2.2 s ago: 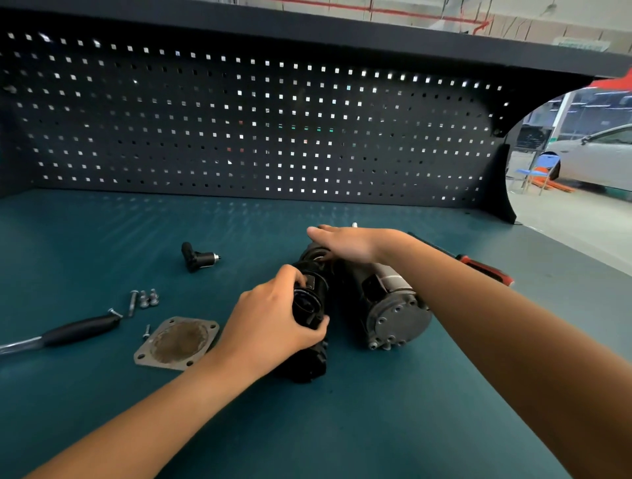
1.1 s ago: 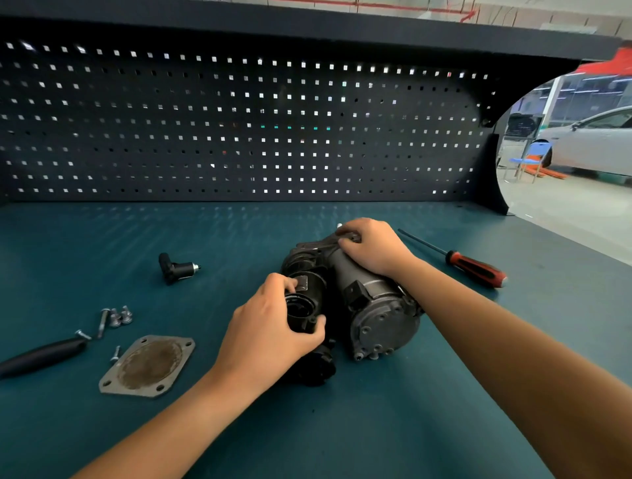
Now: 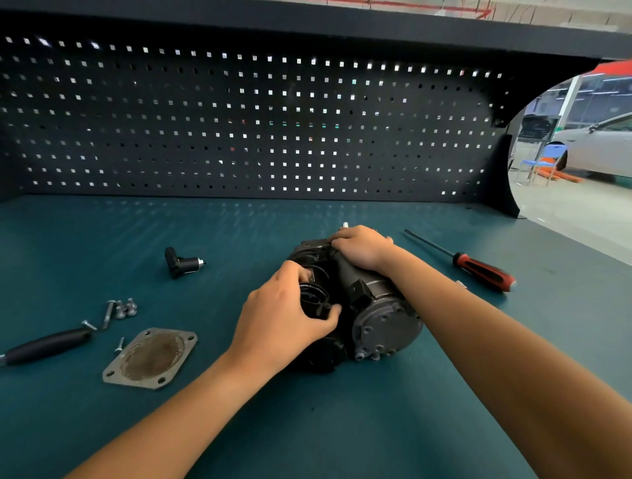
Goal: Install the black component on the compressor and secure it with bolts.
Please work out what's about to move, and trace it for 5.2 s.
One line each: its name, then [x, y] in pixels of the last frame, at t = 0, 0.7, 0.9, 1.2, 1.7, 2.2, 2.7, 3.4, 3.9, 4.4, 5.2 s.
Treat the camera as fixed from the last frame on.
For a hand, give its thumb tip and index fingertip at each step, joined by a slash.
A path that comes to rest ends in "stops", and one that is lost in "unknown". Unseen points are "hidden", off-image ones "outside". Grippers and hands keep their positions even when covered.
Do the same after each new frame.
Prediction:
black cylindrical component: [318, 310] [295, 345] [291, 348] [287, 349] [281, 357] [277, 374] [284, 367] [281, 367] [277, 370] [277, 370] [297, 351]
metal coil spring: hidden hidden hidden [307, 267] [308, 269] [310, 271] [311, 273] [312, 281] [307, 285] [304, 286] [306, 271]
left hand: [342, 308]/[310, 281] [319, 371]/[288, 330] [316, 376]/[286, 335] [318, 382]/[288, 339] [313, 387]/[286, 337] [294, 411]/[268, 364] [314, 408]/[281, 361] [311, 431]/[287, 343] [304, 440]/[290, 345] [300, 442]/[304, 347] [334, 387]/[320, 329]
right hand: [336, 238]/[323, 243] [316, 252]/[306, 255] [290, 278]/[296, 285] [310, 268]/[298, 257] [309, 257]/[309, 253] [298, 292]/[316, 283] [305, 259]/[306, 255] [310, 266]/[305, 267] [312, 285]/[312, 274] [308, 283]/[314, 278] [314, 265]/[311, 261]

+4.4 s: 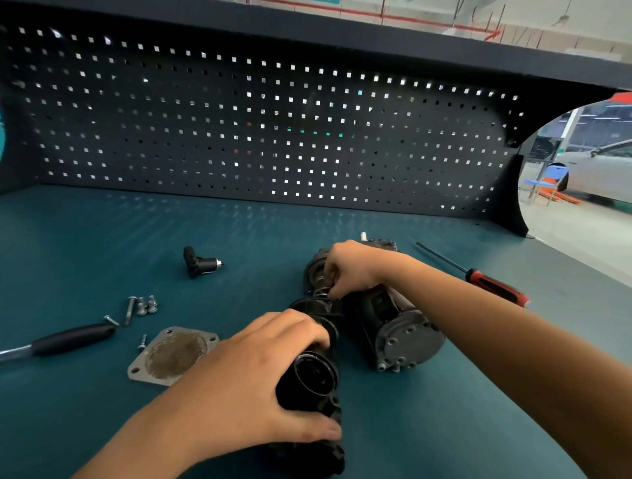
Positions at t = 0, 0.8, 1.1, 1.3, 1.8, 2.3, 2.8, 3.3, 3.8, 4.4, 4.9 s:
black cylindrical component: [315, 377] [328, 359] [332, 333] [331, 331] [326, 324] [331, 325] [330, 326] [337, 329] [346, 321] [342, 317] [347, 315]
metal coil spring: [323, 293] [325, 279] hidden hidden hidden hidden hidden hidden hidden hidden hidden
left hand: [342, 451]/[339, 356] [366, 397]/[351, 338] [360, 359]/[348, 321] [356, 356]/[344, 319] [351, 354]/[340, 318] [358, 351]/[345, 304] [355, 351]/[343, 313] [365, 355]/[353, 316] [375, 344]/[364, 300] [368, 333]/[356, 293] [375, 331]/[361, 286]
right hand: [328, 291]/[332, 286] [333, 273]/[330, 269] [342, 266]/[328, 267] [343, 266]/[327, 268] [345, 267]/[332, 270] [345, 254]/[327, 255] [317, 237]/[322, 263] [314, 228]/[317, 249] [311, 226]/[328, 258] [344, 199]/[337, 224] [343, 242]/[352, 258]

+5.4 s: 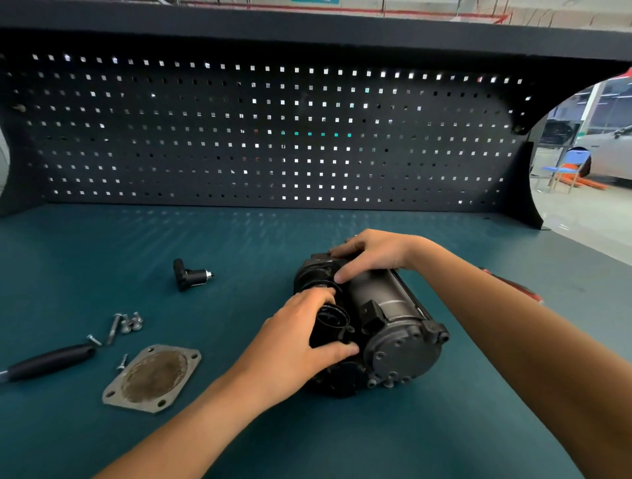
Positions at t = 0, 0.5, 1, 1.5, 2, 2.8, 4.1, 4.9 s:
black cylindrical component: [331, 328] [328, 323] [326, 318] [326, 323] [331, 321] [326, 317] [328, 316] [314, 328]
gray metal compressor: [382, 310] [382, 308] [381, 308] [383, 307] [379, 301] stops
left hand: [359, 342]/[343, 286] [355, 335]/[341, 284] [350, 341]/[314, 279] [335, 370]/[306, 305] [335, 363]/[325, 352] [333, 358]/[339, 354] [339, 356]/[319, 361] [309, 350]/[314, 285]
right hand: [331, 278]/[325, 260] [330, 274]/[329, 257] [330, 277]/[327, 244] [331, 276]/[329, 241] [394, 250]/[388, 244] [337, 333]/[333, 281] [382, 323]/[380, 270] [385, 309]/[389, 271]

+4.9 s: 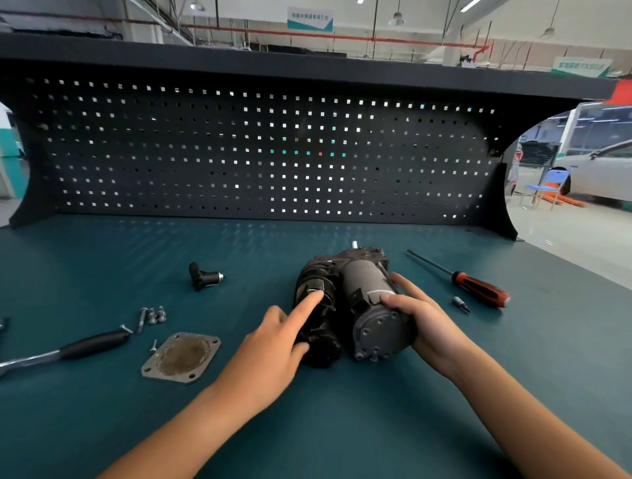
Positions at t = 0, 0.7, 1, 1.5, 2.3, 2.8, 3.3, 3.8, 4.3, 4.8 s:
black cylindrical component: [318, 316] [263, 320] [247, 305] [269, 288] stops
gray metal compressor: [367, 298] [366, 297] [365, 296] [367, 295] [368, 294] [361, 288] [376, 280] [412, 291] [401, 300] [411, 305]
left hand: [314, 332]/[320, 276] [248, 359]/[225, 338] [241, 334]/[214, 317] [281, 328]/[266, 274] [378, 315]/[368, 295] [345, 285]/[353, 292] [363, 279]/[354, 262] [419, 345]/[411, 305] [385, 337]/[379, 288] [420, 371]/[418, 308]
right hand: [376, 300]/[380, 271] [365, 318]/[371, 279] [364, 316]/[370, 281] [376, 295]/[383, 262] [387, 298]/[392, 277] [363, 297]/[371, 271] [397, 280]/[399, 266] [405, 202]/[414, 233] [388, 215]/[390, 218] [385, 223]/[391, 222]

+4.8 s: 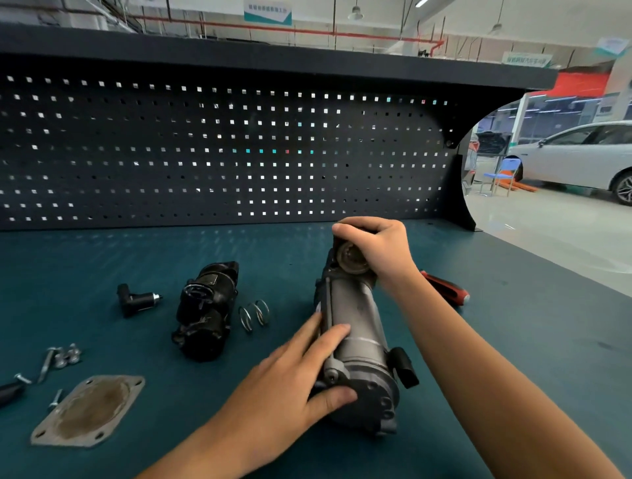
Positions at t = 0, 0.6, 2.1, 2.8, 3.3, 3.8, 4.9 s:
black cylindrical component: [207, 310] [207, 310] [207, 310] [209, 302] [202, 305] [196, 309] [196, 318]
gray metal compressor: [354, 327] [389, 325] [317, 338] [276, 326] stops
metal coil spring: [254, 316] [254, 316] hidden [249, 313] [336, 296] [335, 284] [341, 303]
left hand: [364, 409]/[361, 331] [443, 374]/[429, 350] [319, 345]/[323, 298] [232, 337]/[203, 273] [223, 326]/[189, 277] [208, 310]/[185, 277] [204, 298]/[196, 284]
right hand: [332, 228]/[336, 227] [433, 243]/[423, 249] [371, 272]/[365, 277] [245, 329]/[237, 298] [313, 299]/[315, 273] [323, 282]/[333, 268] [345, 308]/[351, 301]

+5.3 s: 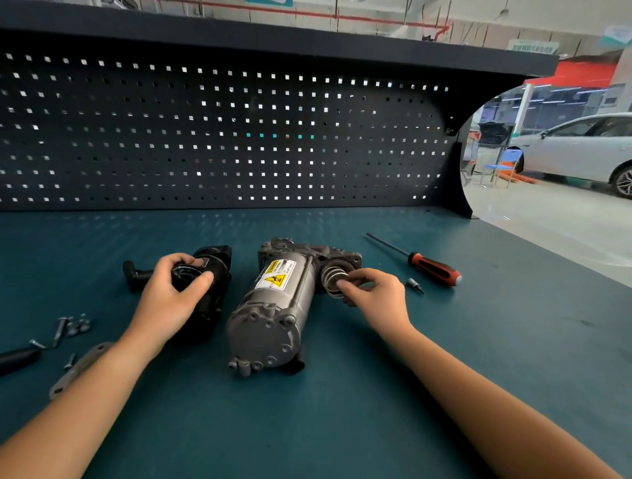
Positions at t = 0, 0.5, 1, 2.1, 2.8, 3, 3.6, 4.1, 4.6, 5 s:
black cylindrical component: [202, 291] [202, 292] [197, 300] [210, 289] [345, 325] [347, 336] [354, 321] [355, 312] [355, 313] [344, 317]
metal coil spring: [336, 281] [339, 281] [337, 280] [336, 280] [336, 271] [336, 268] hidden hidden hidden hidden
left hand: [207, 272]/[196, 259] [207, 274]/[194, 260] [201, 282]/[194, 273] [162, 243]/[176, 253] [349, 311]/[326, 298] [367, 331]/[334, 317] [373, 316]/[334, 306] [377, 306]/[334, 293] [381, 336]/[341, 276] [335, 403]/[344, 299]
right hand: [339, 283]/[343, 282] [351, 282]/[347, 275] [345, 283]/[348, 293] [345, 279]/[353, 291] [368, 262]/[343, 283] [379, 256]/[343, 286] [380, 258]/[366, 291] [354, 267]/[342, 264] [351, 272]/[350, 264] [351, 271]/[348, 262]

